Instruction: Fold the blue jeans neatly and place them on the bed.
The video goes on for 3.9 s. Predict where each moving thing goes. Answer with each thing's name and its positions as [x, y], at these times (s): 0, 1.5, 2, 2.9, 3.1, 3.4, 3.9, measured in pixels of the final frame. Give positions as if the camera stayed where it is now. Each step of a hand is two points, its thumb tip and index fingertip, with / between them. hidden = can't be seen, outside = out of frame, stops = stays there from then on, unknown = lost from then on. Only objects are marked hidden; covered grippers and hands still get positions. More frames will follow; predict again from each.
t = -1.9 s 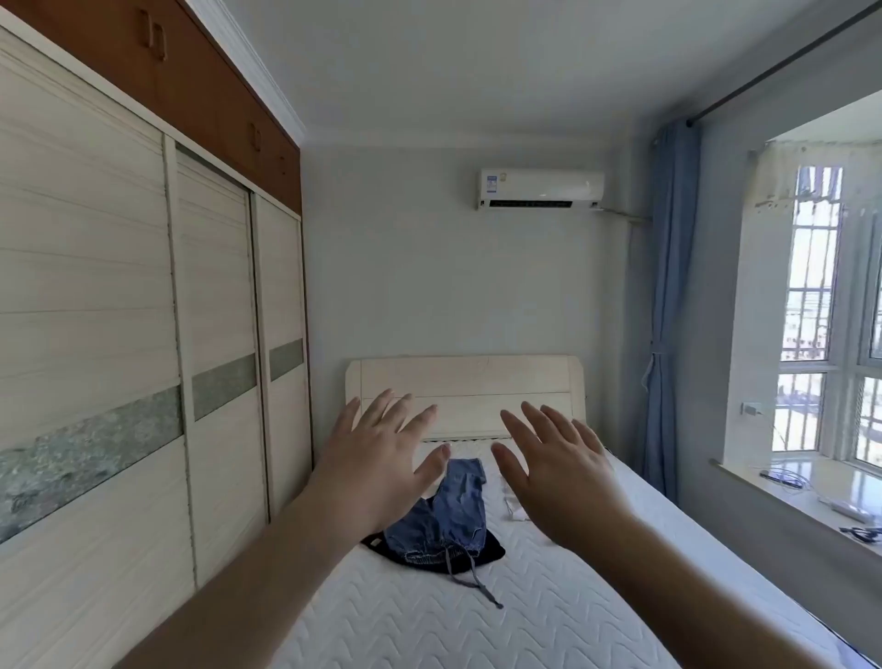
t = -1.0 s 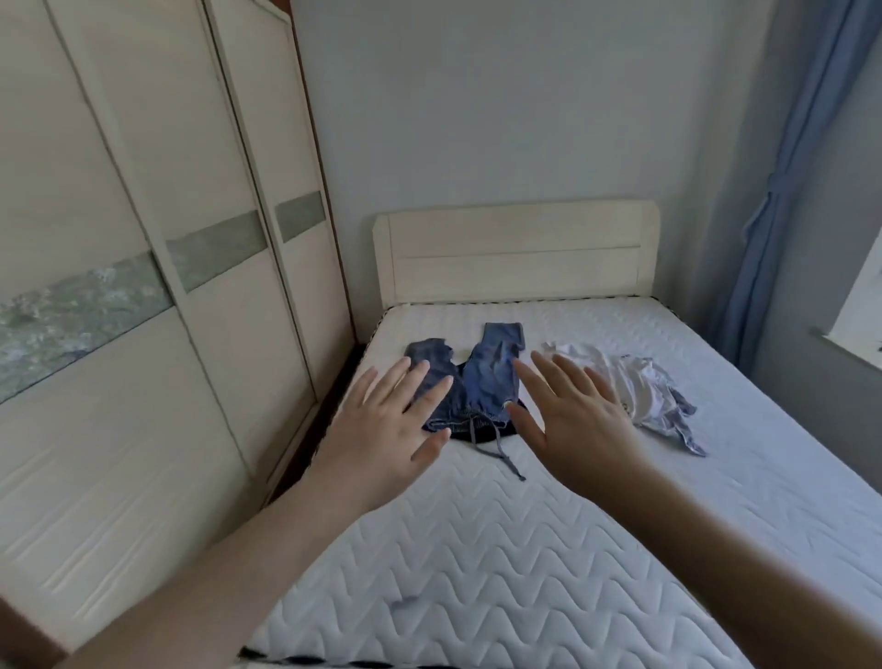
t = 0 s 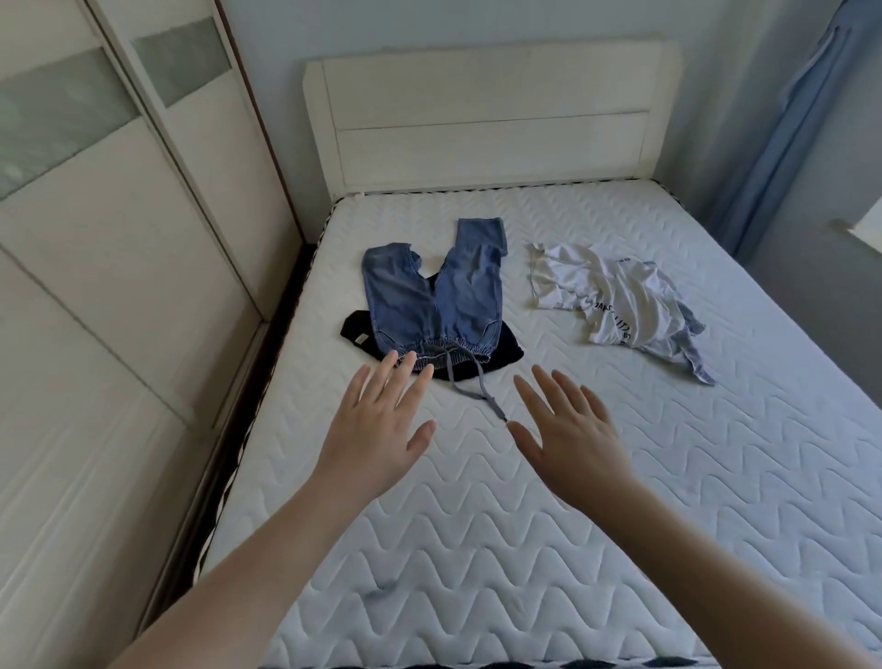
blue jeans: [436, 301] [436, 301] [435, 310] [441, 330] [444, 349] [451, 377] [452, 401]
left hand: [431, 418]/[422, 368] [427, 371]/[428, 350] [408, 366]/[408, 350] [414, 395]/[417, 391] [411, 437]/[413, 434] [410, 490]/[415, 483] [419, 548]/[415, 530]
right hand: [511, 419]/[520, 371] [467, 360]/[472, 344] [480, 362]/[475, 347] [498, 387]/[491, 383] [511, 420]/[502, 415] [529, 474]/[517, 468] [523, 527]/[514, 517]

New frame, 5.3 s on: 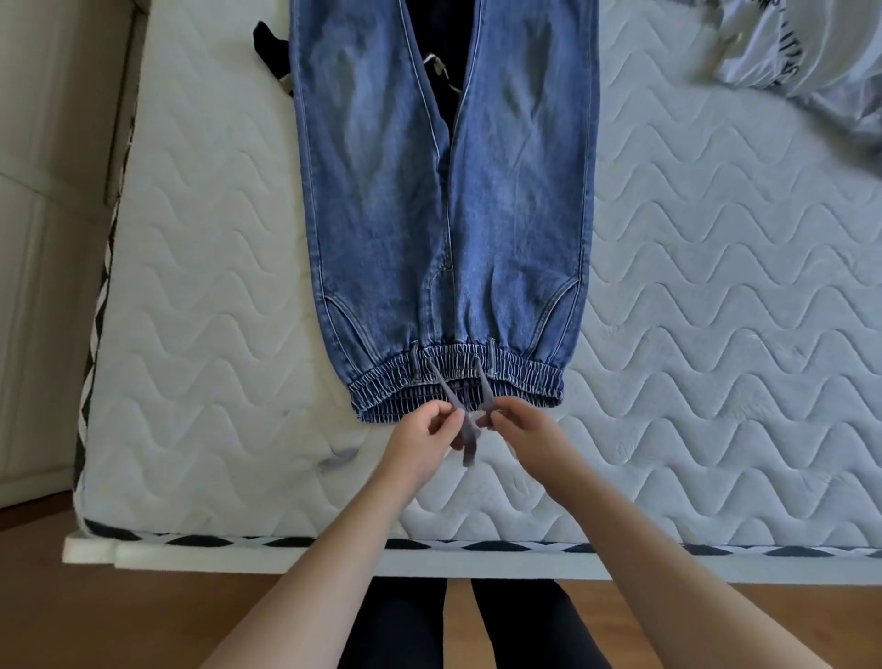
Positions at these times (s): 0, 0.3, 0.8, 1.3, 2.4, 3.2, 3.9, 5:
blue jeans: [446, 193] [443, 186] [442, 164] [444, 167] [446, 178] [449, 224] [448, 239] [451, 251]
left hand: [461, 411]/[465, 426] [453, 381]/[461, 392] [433, 267]/[456, 265] [406, 174]/[423, 174] [348, 415]/[371, 370] [341, 464]/[371, 430] [404, 450]/[408, 409] [362, 482]/[384, 442]
right hand: [496, 415]/[481, 413] [485, 390]/[468, 371] [486, 267]/[473, 263] [483, 168]/[473, 165] [537, 383]/[520, 349] [563, 458]/[532, 429] [497, 447]/[486, 423] [538, 460]/[517, 416]

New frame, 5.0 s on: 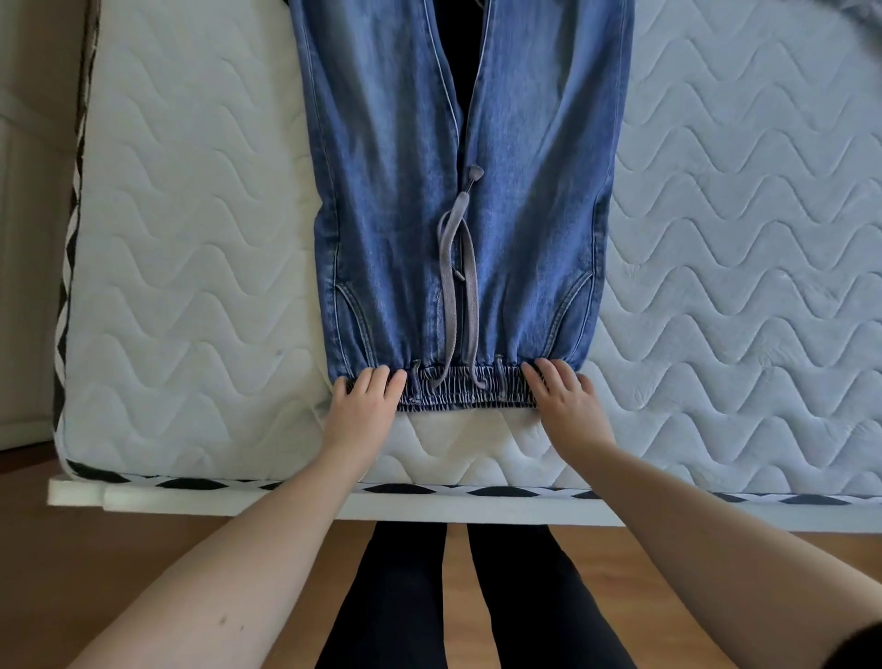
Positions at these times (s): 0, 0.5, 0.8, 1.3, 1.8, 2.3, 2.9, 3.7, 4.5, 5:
blue jeans: [463, 172] [463, 158] [468, 105] hidden hidden hidden hidden hidden hidden hidden
left hand: [364, 425]/[387, 384] [356, 425]/[378, 387] [308, 394]/[343, 361] unknown
right hand: [550, 404]/[529, 359] [569, 408]/[550, 382] [612, 372]/[611, 367] unknown

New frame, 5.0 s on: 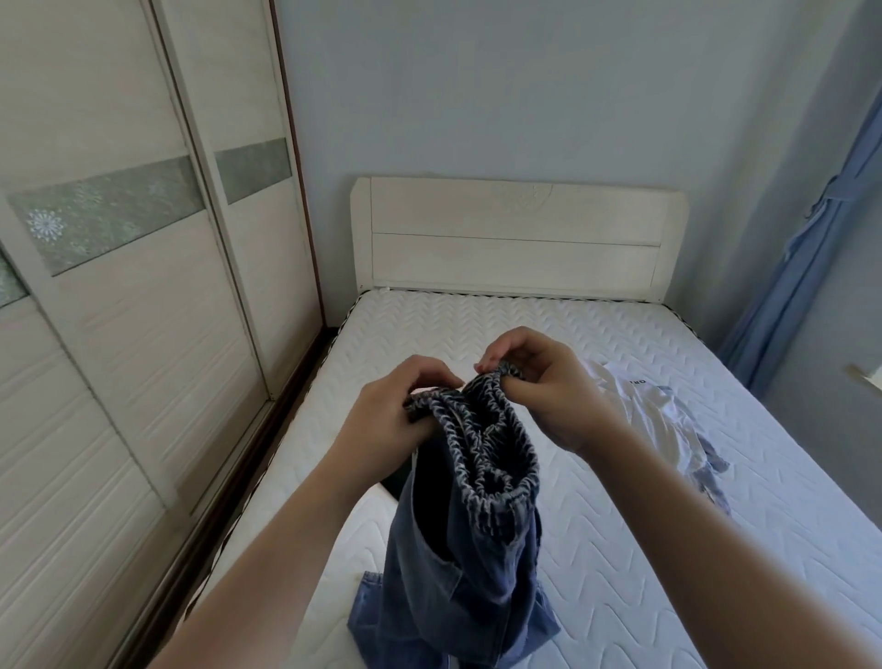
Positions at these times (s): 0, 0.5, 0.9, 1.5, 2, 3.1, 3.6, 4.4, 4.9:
blue jeans: [462, 559] [469, 580] [458, 576] [465, 582] [473, 584] [484, 565] [502, 569] [596, 549] [632, 519]
left hand: [449, 414]/[456, 381] [489, 447]/[480, 395] [464, 440]/[444, 426] [486, 466]/[465, 451] [475, 483]/[452, 460] [463, 420]/[448, 417] [499, 473]/[519, 371] [650, 405]/[621, 338] [635, 336]/[610, 296]
right hand: [491, 387]/[487, 363] [474, 396]/[472, 378] [519, 467]/[508, 468] [546, 510]/[556, 513] [545, 493]/[547, 489] [525, 477]/[561, 432] [535, 450]/[547, 428] [647, 558]/[605, 574] [734, 507]/[689, 502]

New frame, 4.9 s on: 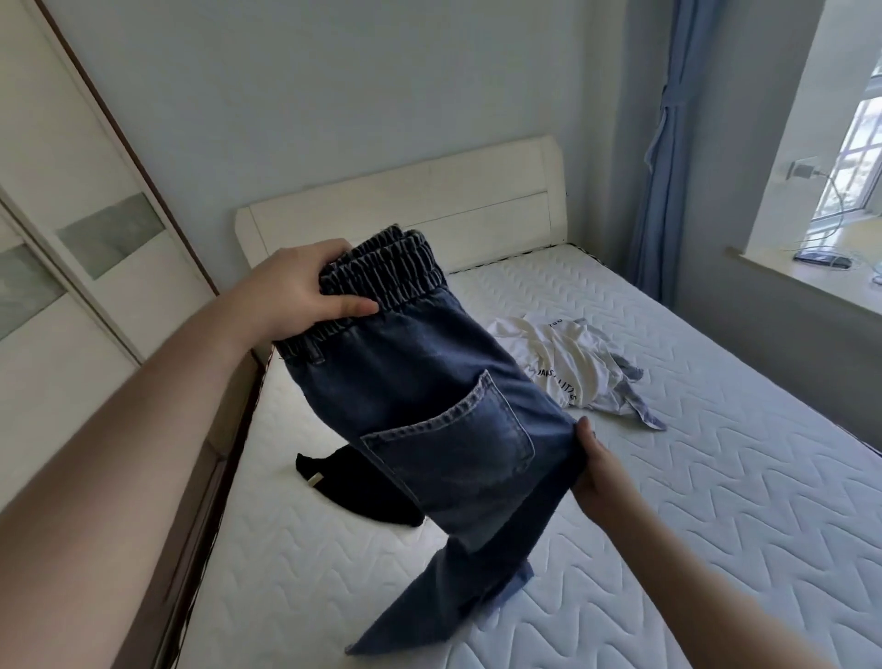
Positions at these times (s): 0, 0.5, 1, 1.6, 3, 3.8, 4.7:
blue jeans: [469, 462] [471, 449] [522, 436] [480, 452] [563, 570] [465, 638] [454, 652]
left hand: [379, 306]/[365, 274] [413, 237]/[384, 232] [484, 170]/[471, 207] [332, 171]/[353, 184] [410, 523]/[398, 533] [305, 659]/[291, 645] outside/[331, 650]
right hand: [575, 416]/[552, 424] [531, 500]/[558, 473] [439, 513]/[516, 458] [514, 473]/[510, 483] [610, 595]/[599, 580] outside/[416, 647] [429, 668]/[429, 641]

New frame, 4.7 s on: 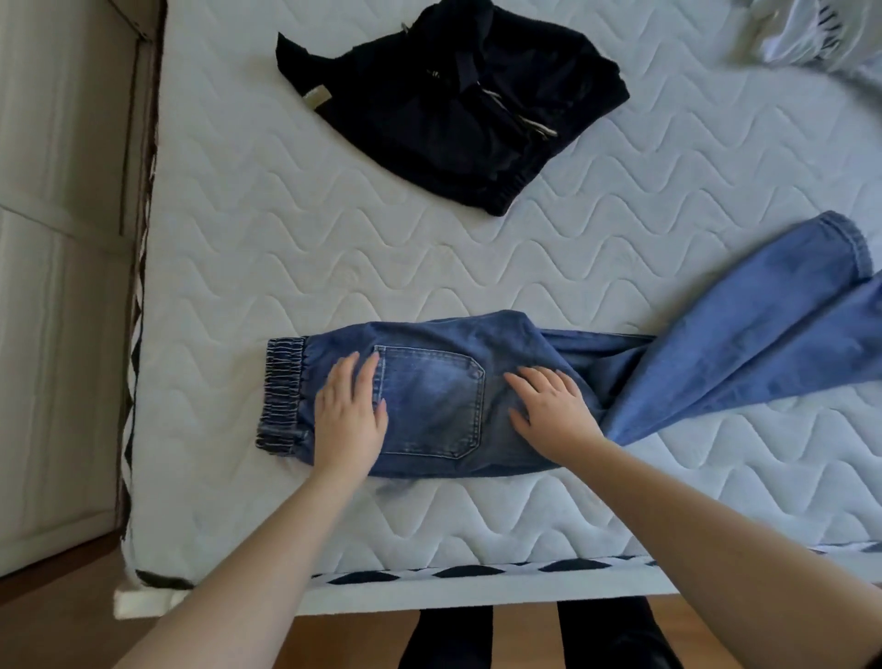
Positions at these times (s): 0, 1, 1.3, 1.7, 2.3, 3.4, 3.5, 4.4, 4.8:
blue jeans: [544, 393] [573, 384] [599, 396] [574, 384] [583, 364] [782, 396] [766, 390] [680, 379] [649, 384]
left hand: [379, 407]/[370, 363] [699, 383]/[668, 331] [688, 311]/[685, 310] [632, 204]/[621, 195] [742, 373]/[740, 342] outside outside [796, 333]/[775, 309] [724, 322]/[719, 314]
right hand: [508, 404]/[506, 371] [787, 328]/[796, 337] [805, 327]/[807, 343] [810, 356]/[798, 357] outside outside outside outside/[876, 463] [803, 452]/[812, 472]

